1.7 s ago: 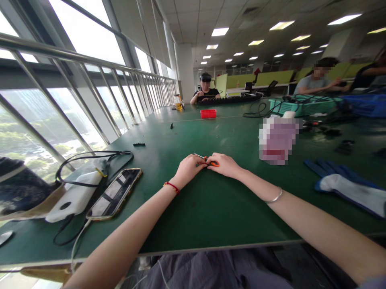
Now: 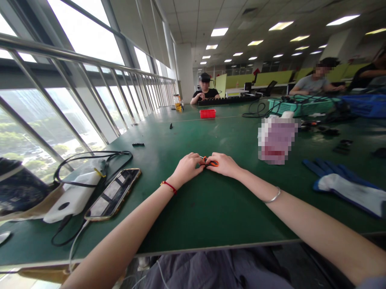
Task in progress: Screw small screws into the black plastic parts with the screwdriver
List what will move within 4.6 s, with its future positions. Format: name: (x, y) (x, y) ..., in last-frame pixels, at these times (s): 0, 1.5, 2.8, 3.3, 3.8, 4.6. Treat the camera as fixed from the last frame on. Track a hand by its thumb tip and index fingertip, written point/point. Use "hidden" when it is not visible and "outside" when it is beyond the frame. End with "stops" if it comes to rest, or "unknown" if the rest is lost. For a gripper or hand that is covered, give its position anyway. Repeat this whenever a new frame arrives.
orange and black screwdriver: (210, 163) (223, 152) (220, 150) (219, 150) (217, 152) (212, 159)
right hand: (208, 168)/(207, 166) (223, 142)/(228, 150) (215, 151)/(216, 143) (216, 153)/(219, 145) (214, 157)/(211, 155) (209, 163)/(208, 161)

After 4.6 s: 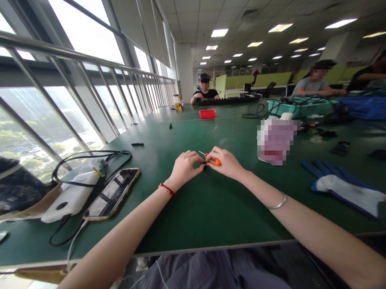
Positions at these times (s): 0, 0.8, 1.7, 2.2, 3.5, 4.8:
orange and black screwdriver: (212, 160) (221, 154) (219, 156) (219, 156) (227, 149) (223, 153)
small black plastic part: (203, 165) (176, 153) (150, 159) (149, 159) (206, 168) (205, 167)
left hand: (203, 165)/(202, 164) (177, 157)/(177, 157) (150, 158)/(146, 158) (149, 159)/(147, 158) (206, 168)/(207, 168) (204, 169)/(206, 168)
right hand: (209, 163)/(207, 162) (218, 156)/(217, 157) (216, 159)/(215, 159) (216, 159)/(215, 159) (225, 138)/(229, 147) (220, 144)/(225, 152)

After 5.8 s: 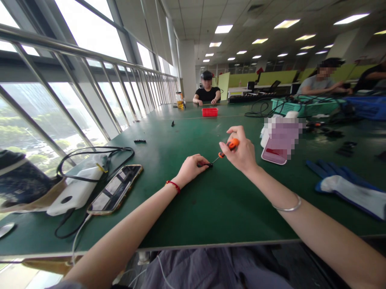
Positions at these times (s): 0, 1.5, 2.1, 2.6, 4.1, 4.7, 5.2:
right hand: (222, 145)/(227, 138) (219, 147)/(223, 140) (220, 147)/(224, 136) (218, 151)/(224, 156) (213, 152)/(219, 142) (215, 153)/(218, 143) (217, 152)/(220, 137)

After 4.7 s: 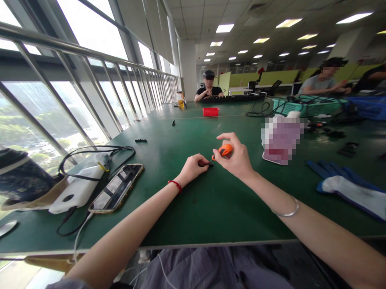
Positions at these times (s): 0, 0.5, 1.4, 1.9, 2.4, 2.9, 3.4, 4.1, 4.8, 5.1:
orange and black screwdriver: (221, 153) (220, 149) (222, 155) (223, 153) (222, 155) (218, 149) (222, 155) (220, 154) (218, 158) (216, 161)
right hand: (216, 152)/(219, 142) (219, 151)/(222, 136) (214, 151)/(221, 138) (215, 150)/(218, 141) (216, 152)/(216, 142) (216, 154)/(220, 135) (215, 154)/(221, 135) (214, 155)/(213, 145) (213, 165)/(213, 161) (213, 166)/(212, 164)

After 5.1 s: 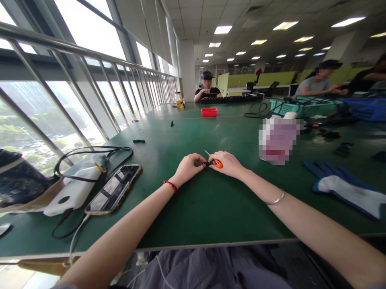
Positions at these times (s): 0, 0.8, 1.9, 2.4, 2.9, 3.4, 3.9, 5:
orange and black screwdriver: (215, 161) (215, 161) (223, 152) (221, 153) (221, 154) stops
small black plastic part: (205, 163) (206, 163) (207, 167) (147, 152) (144, 156) stops
left hand: (204, 165)/(206, 164) (204, 163)/(204, 163) (207, 170)/(207, 169) (153, 152)/(151, 151) (143, 151)/(141, 152) (145, 155)/(143, 155) stops
right hand: (211, 167)/(210, 164) (211, 167)/(210, 164) (219, 154)/(217, 154) (218, 156)/(216, 156) (217, 157)/(216, 158) (217, 158)/(214, 159) stops

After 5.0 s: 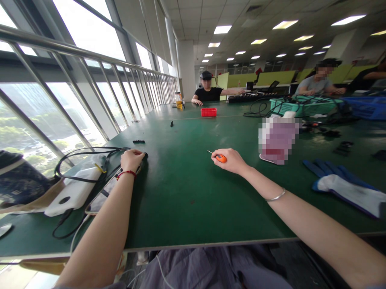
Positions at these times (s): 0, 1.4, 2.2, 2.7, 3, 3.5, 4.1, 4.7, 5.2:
orange and black screwdriver: (218, 157) (222, 145) (225, 149) (225, 150) (223, 146) (221, 147) (224, 151) (223, 148) (221, 147)
small black plastic part: (145, 156) (198, 161) (206, 165) stops
left hand: (144, 155)/(143, 155) (196, 162)/(197, 162) (205, 169)/(208, 167) stops
right hand: (215, 160)/(212, 161) (219, 143)/(223, 144) (222, 141)/(227, 147) (221, 141)/(228, 148) (221, 145)/(226, 136) (219, 146)/(224, 134) (218, 144)/(223, 137) (221, 146)/(223, 132) (219, 146)/(223, 132)

